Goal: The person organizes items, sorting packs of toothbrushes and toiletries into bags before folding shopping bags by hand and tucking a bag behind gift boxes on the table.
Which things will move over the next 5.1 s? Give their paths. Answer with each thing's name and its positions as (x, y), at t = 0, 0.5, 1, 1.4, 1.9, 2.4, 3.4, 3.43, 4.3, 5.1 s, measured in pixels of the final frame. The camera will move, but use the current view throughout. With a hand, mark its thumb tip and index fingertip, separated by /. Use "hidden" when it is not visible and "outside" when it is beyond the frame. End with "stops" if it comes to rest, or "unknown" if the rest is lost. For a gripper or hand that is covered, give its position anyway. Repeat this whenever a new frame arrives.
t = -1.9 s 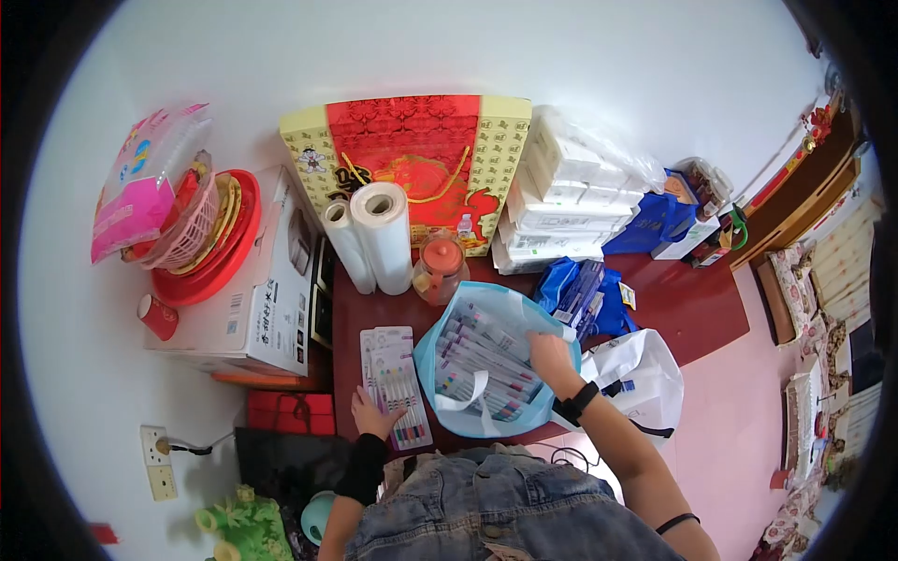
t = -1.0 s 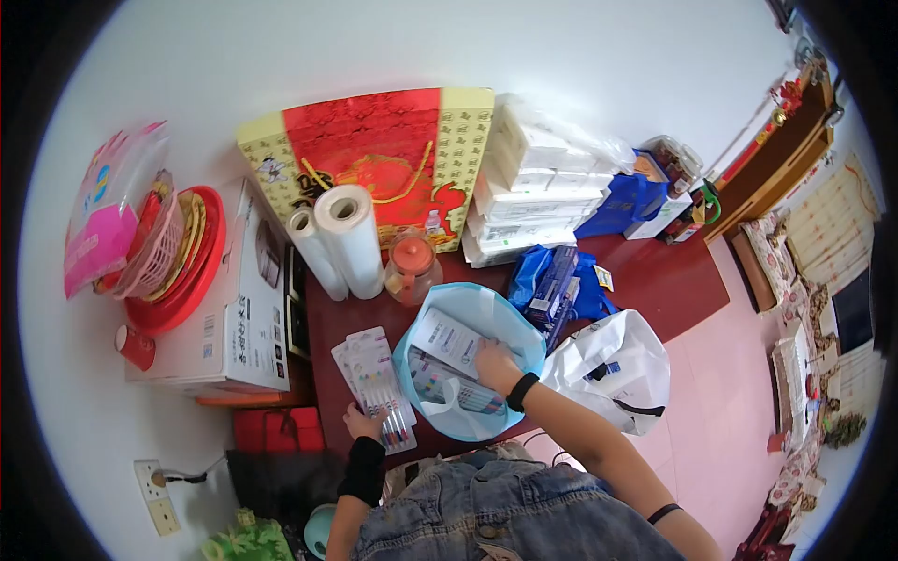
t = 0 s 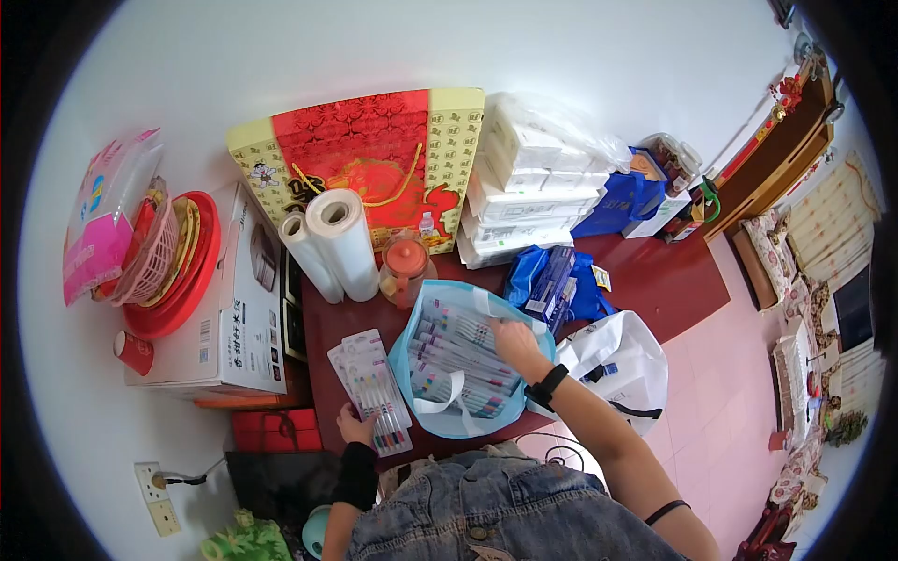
stack of toothbrush packs: (370, 388) (370, 388) (366, 383) (364, 383) (378, 414) (394, 421) (473, 368) (473, 369) (473, 357) (511, 341)
single toothbrush pack: (466, 327) (464, 329) (462, 334) (464, 335) (476, 344) (491, 354) hidden hidden hidden hidden
left hand: (376, 414)/(348, 404) (378, 413)/(348, 403) (390, 407)/(351, 406) (385, 402)/(363, 390) (384, 443)/(372, 406) (393, 428)/(367, 387) (435, 415)/(429, 393) (430, 414)/(424, 394) (426, 408)/(424, 404) (419, 399)/(425, 390)
right hand: (500, 336)/(492, 324) (501, 342)/(494, 326) (495, 359)/(491, 346) (495, 364)/(493, 358) (414, 316)/(404, 290) (395, 328)/(399, 290) (488, 374)/(498, 336) (490, 377)/(499, 340) (492, 355)/(488, 336) (471, 354)/(469, 353)

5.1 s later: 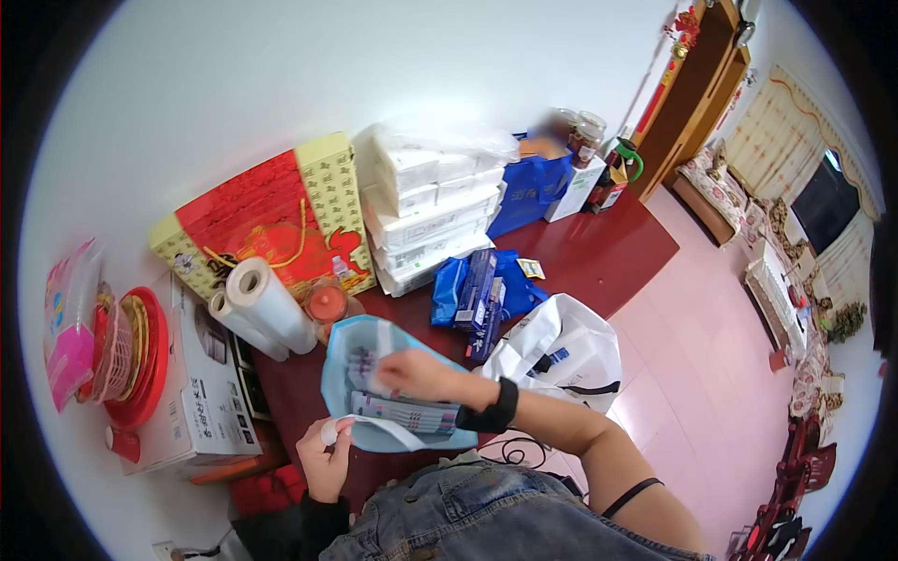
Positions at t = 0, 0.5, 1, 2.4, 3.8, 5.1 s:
light blue tote bag: (393, 388) (376, 412) (349, 393) (348, 400) (332, 438) (299, 460)
dark blue toothpaste boxes: (480, 299) (480, 299) (480, 299) (473, 312) (308, 404) (240, 514)
blue shopping bag with white logo: (502, 289) (502, 289) (499, 283) (484, 289) stops
left hand: (346, 431)/(350, 423) (321, 412)/(332, 406) (320, 452)/(326, 447) (339, 479)/(328, 467) (367, 500)/(343, 479) (319, 519)/(325, 505)
right hand: (381, 381)/(382, 380) (315, 380)/(317, 375) (441, 317)/(449, 305) (459, 327)/(503, 311) (338, 443)/(303, 362) (308, 418)/(311, 421)

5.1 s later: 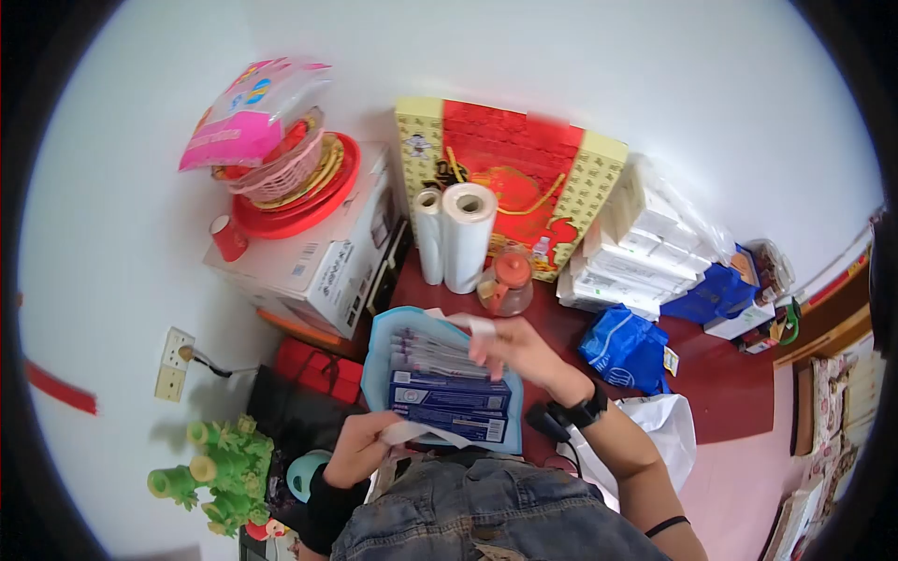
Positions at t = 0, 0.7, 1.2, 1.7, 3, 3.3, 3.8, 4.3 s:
light blue tote bag: (441, 383) (368, 394) (259, 361) (273, 351) (286, 355) (286, 352) (288, 361) (288, 361)
white tote bag with black handles: (648, 438) (648, 438) (648, 438) (648, 438) (648, 438) (648, 438) (648, 438) (630, 438)
left hand: (395, 438)/(416, 431) (353, 456)/(331, 434) (281, 415)/(272, 407) (293, 385)/(283, 388) (278, 382)/(280, 381) (254, 381)/(238, 382) (316, 379)/(306, 367) (510, 424)/(512, 410)
right hand: (473, 354)/(467, 357) (306, 379)/(298, 382) (218, 349)/(219, 352) (242, 329)/(244, 331) (273, 318)/(273, 318) (283, 330)/(282, 308) (530, 385)/(545, 368) (596, 452)/(603, 435)

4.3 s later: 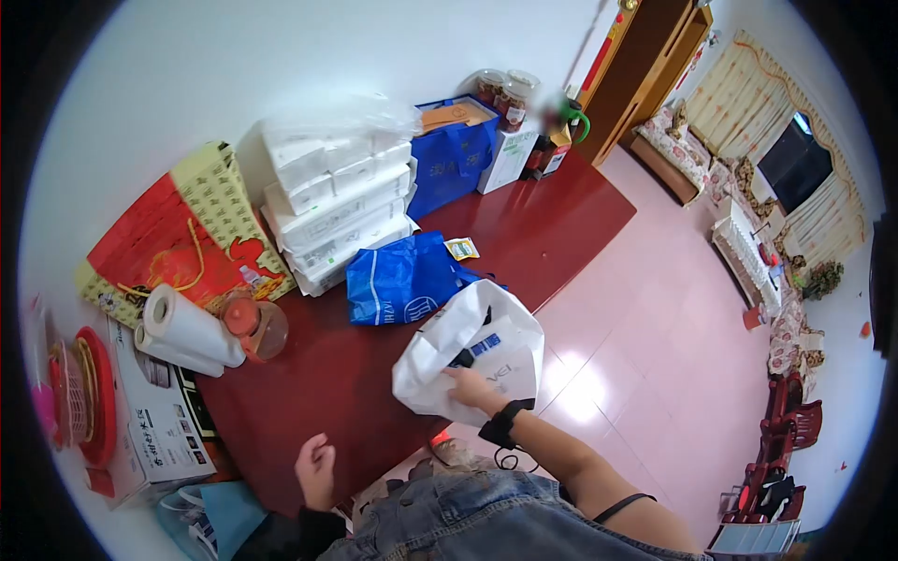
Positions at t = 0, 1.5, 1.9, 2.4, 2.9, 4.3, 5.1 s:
white tote bag with black handles: (470, 353) (428, 381) (390, 400) (335, 433) (336, 426) (315, 436) (331, 441)
small yellow and white packet: (460, 248) (460, 248) (460, 248) (460, 248) (461, 247) (473, 284) (473, 284)
left hand: (330, 450)/(323, 437) (373, 428)/(365, 423) (327, 449)/(328, 451) (277, 482)/(273, 470) (292, 502)/(276, 493) (305, 494)/(296, 480) (295, 494)/(275, 483)
right hand: (447, 395)/(442, 373) (432, 379)/(425, 358) (406, 401)/(394, 381) (451, 303)/(457, 288) (451, 265)/(464, 245) (372, 390)/(339, 378) (392, 429)/(391, 419)

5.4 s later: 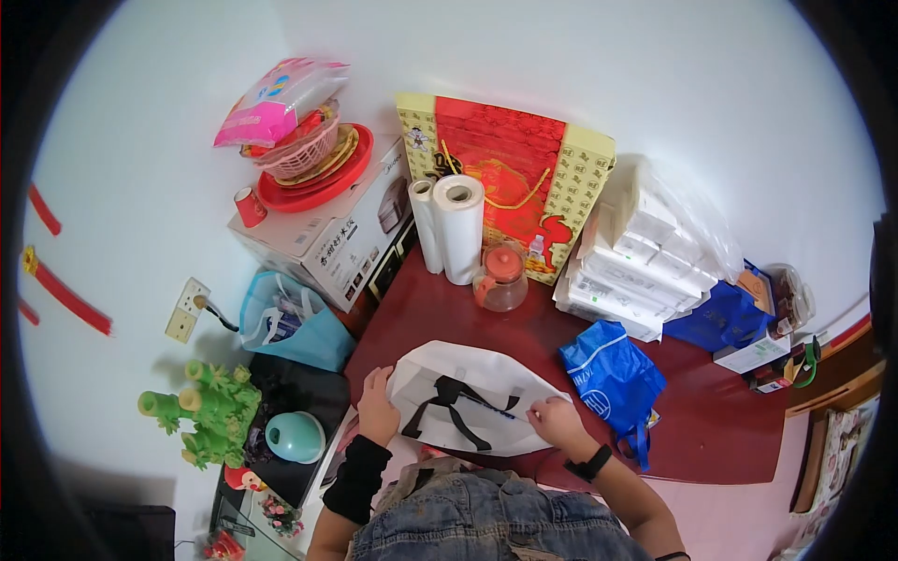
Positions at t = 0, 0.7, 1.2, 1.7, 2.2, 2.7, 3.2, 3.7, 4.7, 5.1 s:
white tote bag with black handles: (470, 400) (481, 407) (480, 412) (466, 412) (456, 399) (514, 362) stops
bundle of white plastic bags with red and blue print: (480, 401) (487, 400) (492, 401) (480, 392) (613, 370) (584, 387) (444, 389) (272, 367) (247, 346) (242, 266)
left hand: (387, 401)/(392, 371) (409, 410)/(423, 387) (412, 414)/(426, 383) (389, 395)/(393, 354) (391, 385)/(388, 351) (457, 417)/(434, 353) (455, 458)/(446, 417) (280, 419)/(288, 390) (253, 384)/(252, 363) (251, 336)/(246, 325)
right hand: (528, 416)/(537, 416) (456, 400)/(455, 386) (460, 400)/(457, 373) (489, 414)/(483, 375) (653, 364)/(638, 343) (620, 365)/(596, 344) (442, 377)/(450, 340) (325, 397)/(331, 382) (241, 341)/(246, 341) (233, 283)/(240, 266)

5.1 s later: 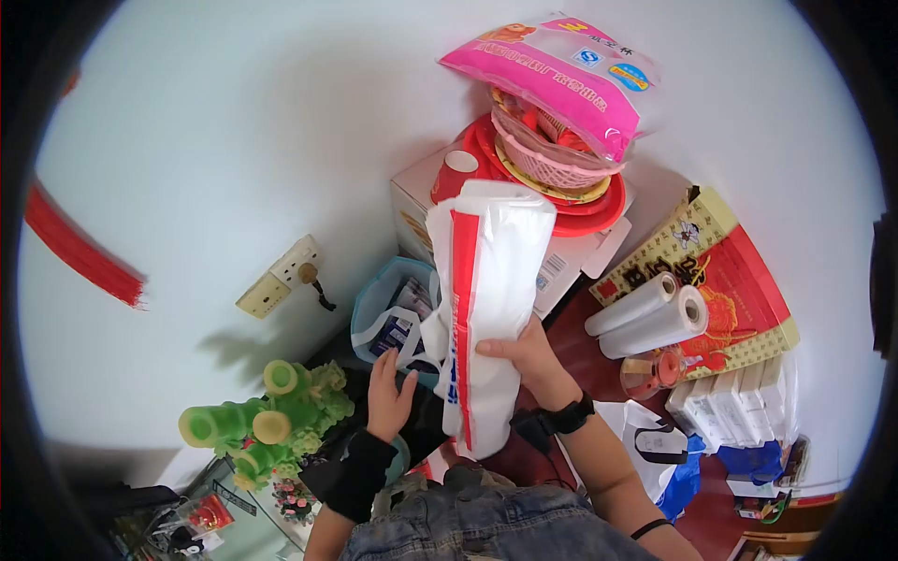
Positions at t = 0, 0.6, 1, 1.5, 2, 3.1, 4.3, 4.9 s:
light blue tote bag: (396, 320) (414, 342) (422, 363) (440, 324) (444, 322) (468, 356) stops
white tote bag with black handles: (638, 443) (638, 443) (638, 443) (638, 443) (638, 443) (638, 443) (638, 443) (599, 453)
bundle of white plastic bags with red and blue print: (484, 311) (435, 256) (393, 304) (381, 322) (390, 322) (418, 356) (710, 481) (680, 450)
left hand: (414, 377)/(398, 351) (398, 356)/(398, 354) (365, 354)/(355, 336) (356, 349)/(346, 334) (366, 345)/(355, 320) (426, 435)/(402, 393) (506, 520)/(519, 497) (602, 466)/(618, 439)
right hand: (475, 344)/(475, 305) (434, 296)/(455, 254) (417, 343)/(426, 303) (407, 351)/(416, 315) (420, 351)/(423, 322) (412, 389)/(411, 354) (668, 514)/(699, 477) (664, 482)/(685, 454)

